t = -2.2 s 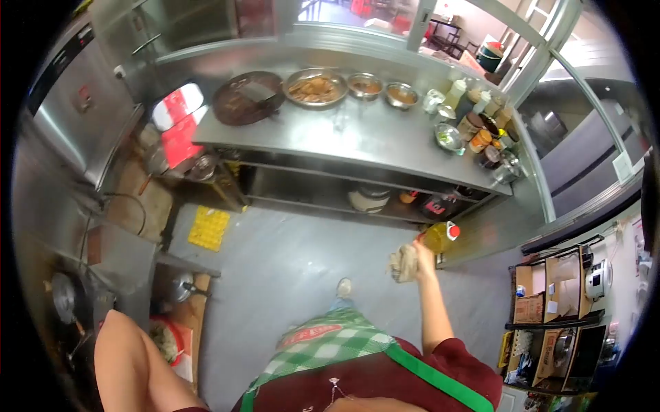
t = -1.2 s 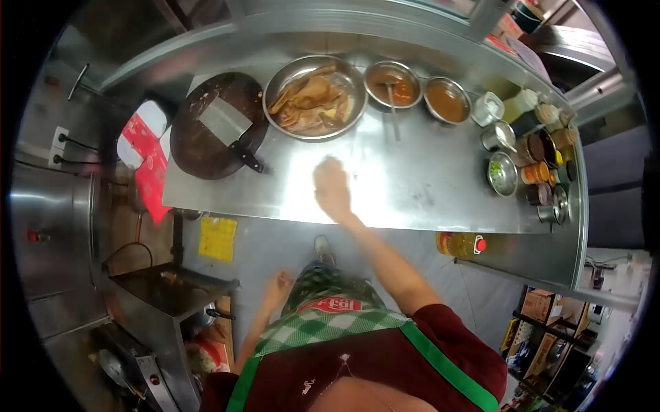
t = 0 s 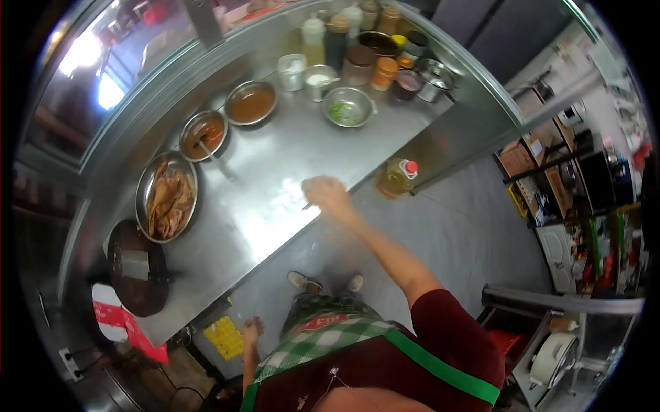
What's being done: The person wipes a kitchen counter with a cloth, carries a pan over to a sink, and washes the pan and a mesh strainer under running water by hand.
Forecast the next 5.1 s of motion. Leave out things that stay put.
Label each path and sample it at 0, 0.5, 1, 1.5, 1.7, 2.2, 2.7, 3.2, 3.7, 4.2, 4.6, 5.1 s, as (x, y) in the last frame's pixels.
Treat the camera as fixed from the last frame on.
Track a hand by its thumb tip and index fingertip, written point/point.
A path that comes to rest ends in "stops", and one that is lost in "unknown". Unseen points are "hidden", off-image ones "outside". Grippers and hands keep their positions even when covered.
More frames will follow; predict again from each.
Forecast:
beige wiping cloth: (313, 190) (394, 144) (412, 107) (426, 133) (433, 130) (399, 115) (395, 110) (394, 111) (392, 112) hidden hidden hidden
small teal wrapper: (373, 107) (373, 107) (373, 107) (378, 104) (395, 121) (312, 116) (325, 95) (310, 96) (309, 101) (345, 215) (368, 373) outside
clear plastic seasoning container: (292, 71) (292, 71) (292, 71) (292, 71) (292, 71) (292, 71) (292, 71) (292, 68) (295, 70) (305, 187) (334, 399) outside
steel seasoning cup: (320, 81) (320, 81) (320, 81) (320, 81) (320, 81) (320, 81) (320, 81) (320, 81) (320, 81) (330, 72) (282, 173) (227, 350)
left hand: (254, 319)/(258, 317) (298, 320)/(302, 321) (369, 176)/(366, 179) (397, 113)/(385, 101) (405, 121)/(397, 116) (315, 101)/(306, 101) (327, 80)/(318, 78) (306, 78)/(297, 83) (303, 80)/(309, 88) (329, 204)/(334, 205) (355, 393)/(356, 382) outside
right hand: (319, 198)/(311, 195) (396, 152)/(385, 141) (415, 117)/(407, 108) (431, 145)/(425, 133) (439, 141)/(432, 129) (403, 122)/(395, 115) (400, 120)/(394, 112) (399, 120)/(393, 111) (363, 74)/(358, 74) (331, 71)/(331, 78) (318, 79)/(324, 84) (227, 334)/(231, 332)

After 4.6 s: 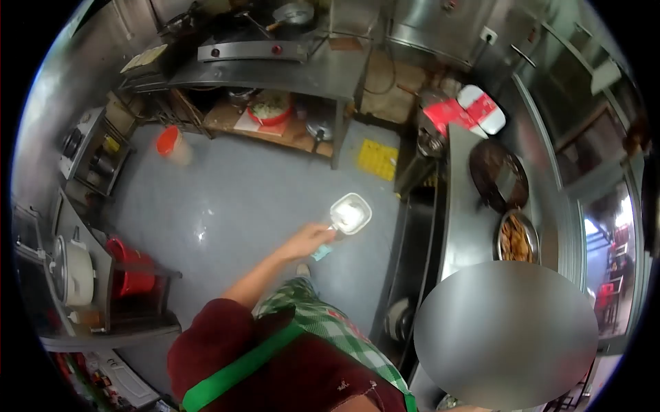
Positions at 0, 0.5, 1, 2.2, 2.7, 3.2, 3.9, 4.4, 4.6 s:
small teal wrapper: (321, 251) (303, 139) (326, 67) (182, 122) (163, 119) hidden hidden hidden hidden
clear plastic seasoning container: (351, 213) (314, 107) (330, 49) (292, 45) (292, 45) (292, 45) (292, 45) (292, 45) hidden
steel seasoning cup: (478, 340) (440, 194) (354, 56) (307, 49) (307, 49) hidden hidden hidden hidden
left hand: (332, 230)/(331, 238) (307, 123)/(307, 133) (328, 58)/(328, 64) (179, 124)/(181, 125) (161, 120)/(161, 121) (167, 139)/(170, 141) (167, 221)/(170, 222) (157, 259)/(161, 264) (163, 298)/(167, 301)
right hand: (497, 398)/(489, 400) (450, 211)/(448, 215) (358, 62)/(360, 63) (261, 76)/(264, 75) (241, 107)/(247, 104) (219, 156)/(226, 156) (233, 171)/(241, 168) (209, 143)/(210, 144) (182, 176)/(183, 177)

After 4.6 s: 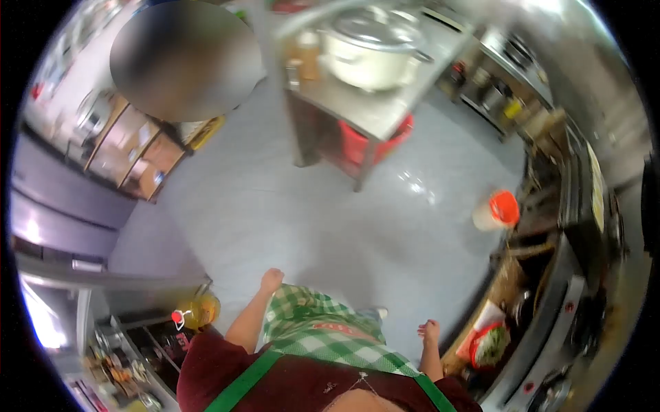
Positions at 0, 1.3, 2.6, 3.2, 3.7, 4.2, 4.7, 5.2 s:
left hand: (282, 272)/(280, 273) (198, 97)/(198, 98) outside (338, 2)/(336, 4) outside outside outside outside
right hand: (427, 323)/(427, 318) (263, 100)/(265, 99) (377, 13)/(382, 14) outside outside outside outside outside

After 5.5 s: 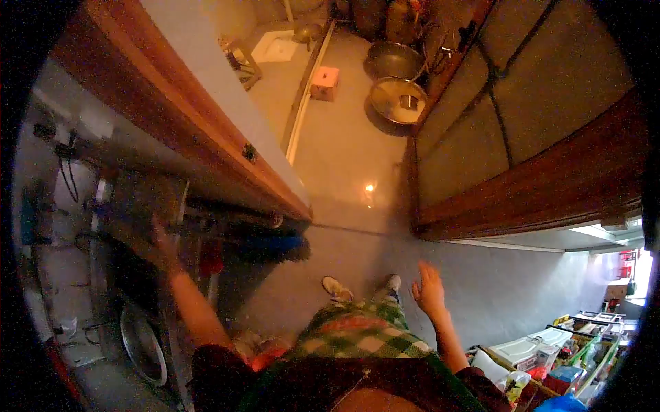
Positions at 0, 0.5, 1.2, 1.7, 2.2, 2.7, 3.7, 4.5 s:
blue-headed mop: (196, 221) (189, 285) (276, 242) (313, 123) (333, 36) outside outside outside
left hand: (154, 215)/(157, 214) (155, 279)/(158, 277) (299, 192)/(278, 194) (347, 11)/outside (258, 18)/(254, 18) outside outside outside
right hand: (416, 281)/(421, 263) (448, 262)/(450, 245) (346, 237)/(344, 215) (346, 100)/(346, 97) outside outside outside outside

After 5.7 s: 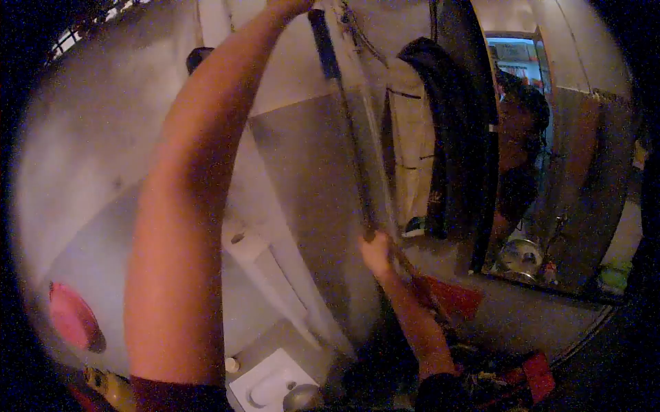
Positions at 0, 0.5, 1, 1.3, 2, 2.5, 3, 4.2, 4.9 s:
blue-headed mop: (366, 211) (369, 266) (372, 350) hidden hidden hidden hidden hidden hidden
frying pan with wooden handle: (302, 399) (302, 399) (302, 399) (302, 399) outside outside (286, 409) hidden hidden

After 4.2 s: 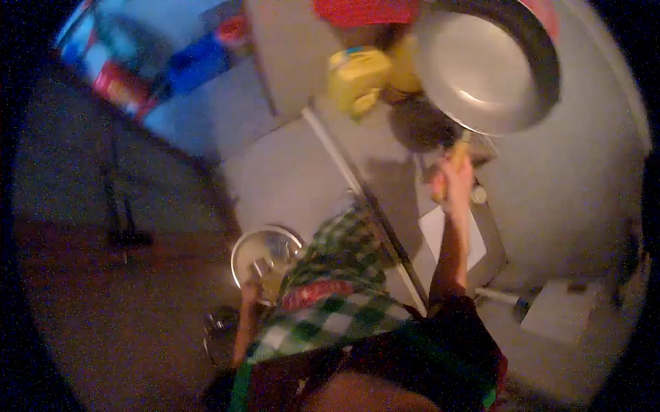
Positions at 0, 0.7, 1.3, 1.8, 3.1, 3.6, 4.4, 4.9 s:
frying pan with wooden handle: (485, 64) (412, 46) (364, 58) (385, 66) (298, 320) (307, 335) (293, 328) (301, 339)
left hand: (257, 282)/(260, 285) (327, 319)/(330, 318) (393, 333)/(395, 329) (398, 353)/(401, 349) (414, 354)/(409, 355) (418, 347)/(416, 348) (380, 351)/(373, 352) (308, 350)/(303, 349)
right hand: (443, 159)/(447, 155) (421, 148)/(424, 145) (429, 154)/(426, 146) (443, 171)/(446, 166) (320, 319)/(316, 313) (326, 334)/(323, 332) (334, 333)/(330, 332) (345, 339)/(347, 339)

